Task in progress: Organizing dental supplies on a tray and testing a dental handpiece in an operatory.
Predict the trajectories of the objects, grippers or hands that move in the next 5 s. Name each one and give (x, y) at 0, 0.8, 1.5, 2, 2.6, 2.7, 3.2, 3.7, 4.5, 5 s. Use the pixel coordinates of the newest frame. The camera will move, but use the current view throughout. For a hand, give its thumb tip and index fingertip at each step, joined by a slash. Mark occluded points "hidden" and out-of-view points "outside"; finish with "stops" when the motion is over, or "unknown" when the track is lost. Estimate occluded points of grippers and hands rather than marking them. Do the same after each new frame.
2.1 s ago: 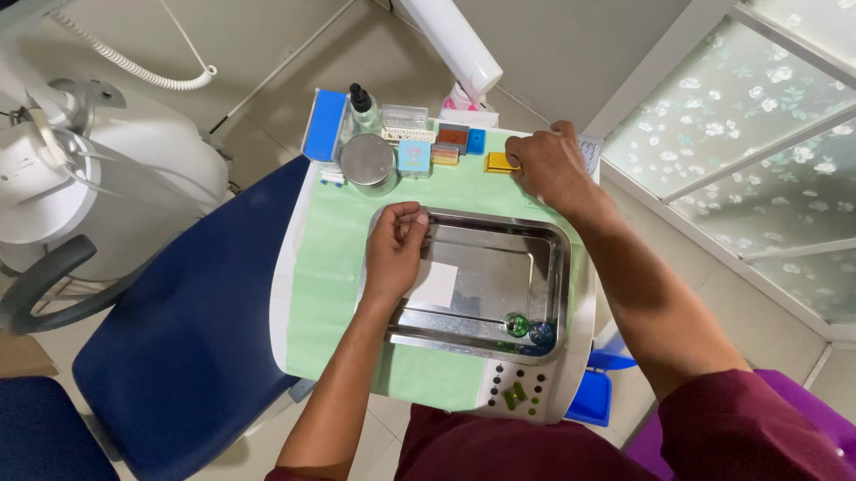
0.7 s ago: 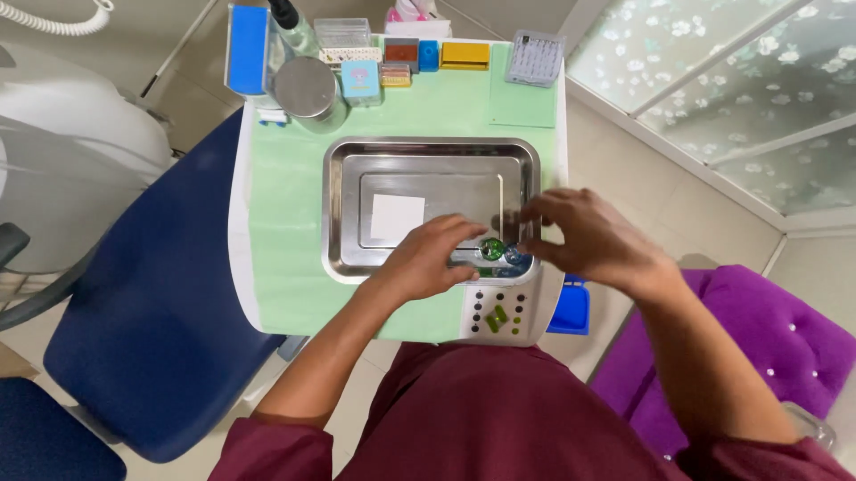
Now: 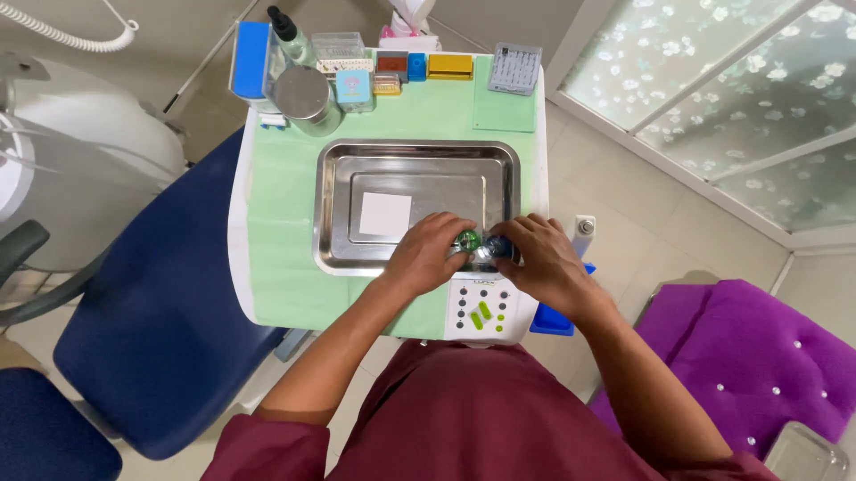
small blue glass cup: (499, 246) (487, 219) (422, 169) (399, 154) (334, 210) (329, 206) (330, 205) (322, 178) (364, 120) (360, 119)
small green glass cup: (469, 240) (469, 240) (469, 240) (469, 240) (469, 240) (473, 242) (461, 221) (380, 116) (394, 119) (389, 120)
left hand: (466, 259)/(471, 226) (485, 244)/(483, 190) (413, 204)/(431, 128) (403, 193)/(393, 104) (339, 221)/(332, 188) (332, 217)/(326, 185) (337, 217)/(329, 185) (330, 191)/(318, 157) (366, 133)/(352, 105) (367, 132)/(351, 106)
right hand: (497, 264)/(494, 236) (485, 247)/(493, 205) (438, 190)/(435, 153) (391, 179)/(389, 121) (417, 249)/(422, 211) (442, 252)/(447, 211) (445, 233)/(447, 207) (371, 127)/(367, 97) (385, 134)/(396, 98) (385, 133)/(391, 107)

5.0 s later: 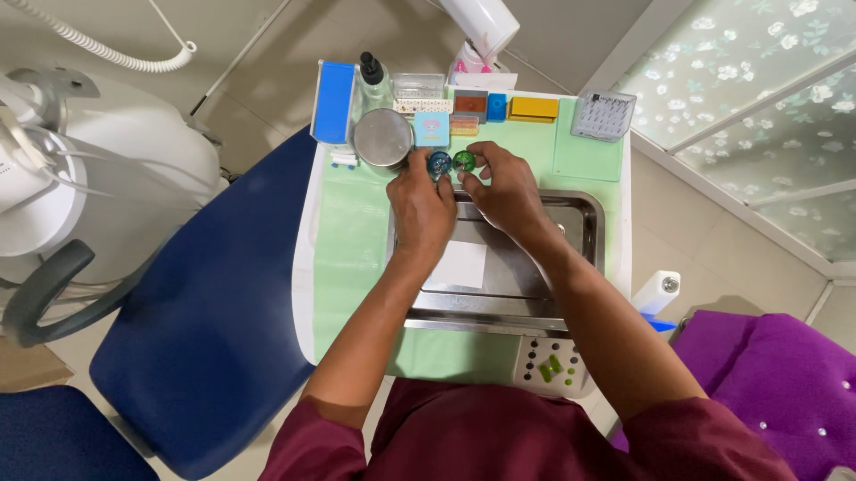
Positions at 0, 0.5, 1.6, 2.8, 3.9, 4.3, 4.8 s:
white square paper pad: (460, 265) (460, 265) (465, 268) (594, 256) (578, 266) (568, 271) (582, 241)
left hand: (444, 177)/(432, 151) (443, 178)/(426, 148) (445, 279)/(454, 234) (545, 250)/(571, 240) (546, 223)/(593, 241) (541, 221)/(586, 260) (567, 255)/(558, 251)
right hand: (463, 178)/(470, 150) (463, 178)/(470, 154) (469, 284)/(471, 238) (615, 285)/(632, 284) (613, 300)/(616, 292) (614, 285)/(602, 297) (612, 244)/(606, 233)

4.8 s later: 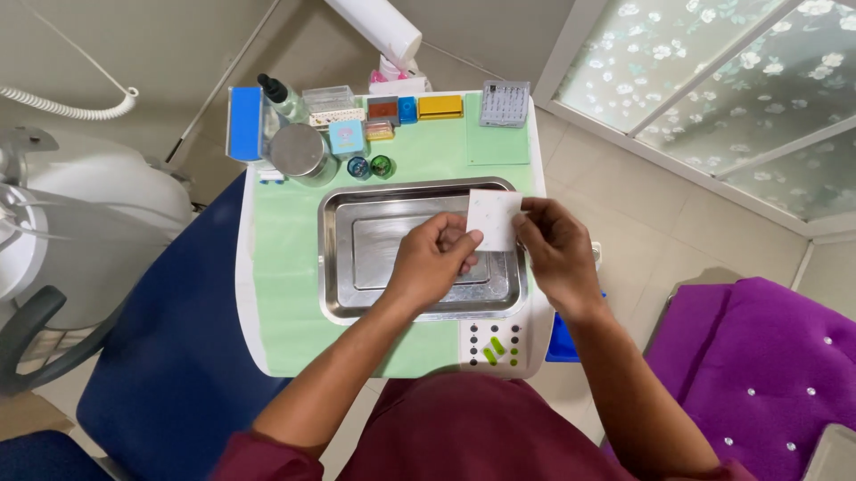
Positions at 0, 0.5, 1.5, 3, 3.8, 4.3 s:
white square paper pad: (494, 220) (507, 162) (502, 144) (490, 152) hidden hidden
clear plastic bur box: (504, 103) (504, 103) (504, 103) (502, 126) (500, 109) (501, 111)
left hand: (478, 235)/(474, 233) (484, 164)/(484, 150) (488, 170)/(476, 138) (486, 169)/(472, 144) (485, 170)/(470, 128) (377, 196)/(368, 179)
right hand: (518, 219)/(514, 210) (531, 166)/(532, 152) (512, 163)/(521, 143) (509, 156)/(500, 101) (507, 136)/(502, 82) (535, 166)/(541, 144)

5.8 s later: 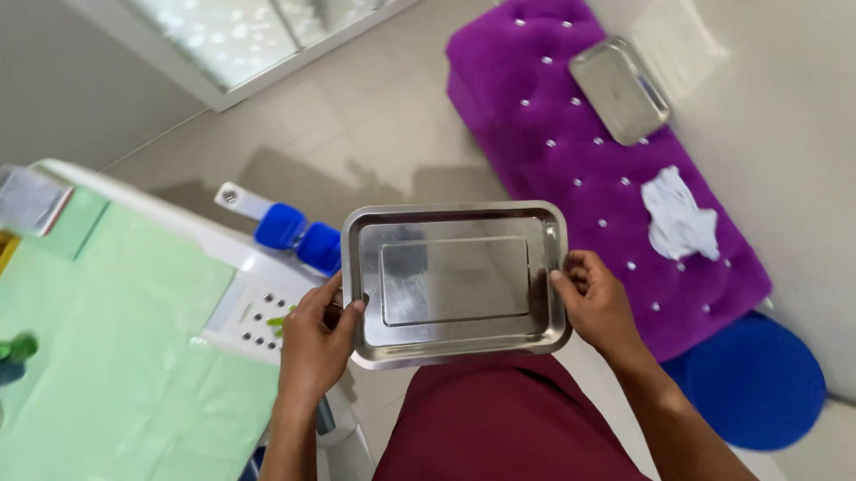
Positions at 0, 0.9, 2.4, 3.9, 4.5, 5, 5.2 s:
shiny steel tray: (455, 282) (680, 148) (609, 103) (529, 355) (560, 460) outside outside
left hand: (359, 305)/(341, 275) (620, 104)/(619, 86) (567, 67)/(565, 63) (494, 431)/(460, 428) outside outside outside
right hand: (555, 274)/(562, 258) (714, 205)/(724, 204) (633, 146)/(634, 153) (535, 267)/(516, 255) (495, 386)/(467, 388) outside outside

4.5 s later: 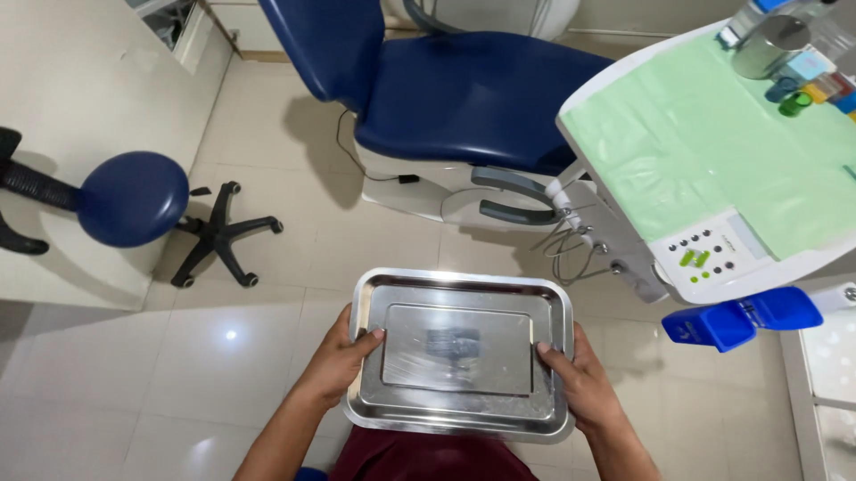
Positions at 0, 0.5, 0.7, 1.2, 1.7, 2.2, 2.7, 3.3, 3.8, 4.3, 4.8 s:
shiny steel tray: (459, 353) (342, 306) (297, 294) (248, 221) (215, 169) (237, 207) (231, 217) (205, 209) (218, 203) (190, 203) (203, 230)
blue rolling stool with black backrest: (134, 198) (134, 198) (134, 198) (134, 198) (134, 198) (133, 200) (132, 201) (139, 191) (182, 196) (218, 204) (250, 177)
left hand: (381, 328)/(376, 302) (261, 326)/(253, 304) (216, 322)/(211, 303) (166, 235)/(170, 231) (24, 163)/(31, 170) (6, 214)/outside (17, 230)/outside (25, 219)/outside (66, 210)/(20, 166) (124, 186)/(108, 189) (173, 178)/(156, 172)
right hand: (544, 345)/(542, 322) (420, 284)/(419, 267) (370, 263)/(371, 245) (315, 194)/(318, 184) (271, 149)/(281, 144) (274, 222)/(299, 217) (262, 239)/(291, 231) (236, 228)/(265, 223) (249, 236)/(273, 225) (213, 242)/(244, 235) (212, 290)/(246, 285)

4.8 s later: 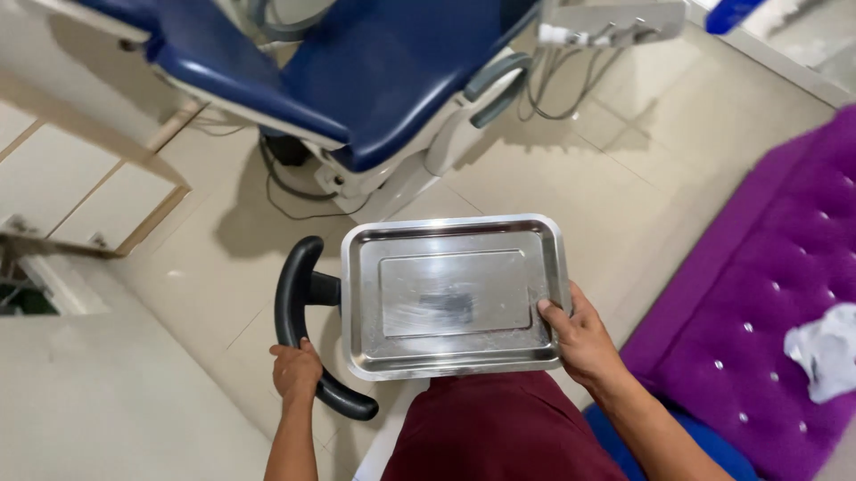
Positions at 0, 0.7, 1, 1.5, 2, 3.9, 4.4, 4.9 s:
shiny steel tray: (455, 295) (564, 318) (585, 327) (593, 318) (688, 311) outside hidden hidden
blue rolling stool with black backrest: (321, 290) (424, 236) (433, 227) (441, 230) stops
left hand: (306, 340)/(285, 356) (393, 296)/(355, 299) (414, 284)/(378, 292) (418, 279)/(372, 283) (623, 271)/(615, 269) unknown
right hand: (543, 302)/(540, 280) (641, 376)/(641, 358) (659, 386)/(661, 367) (671, 381)/(672, 361) (759, 379)/(756, 362) (831, 321)/(818, 321) unknown

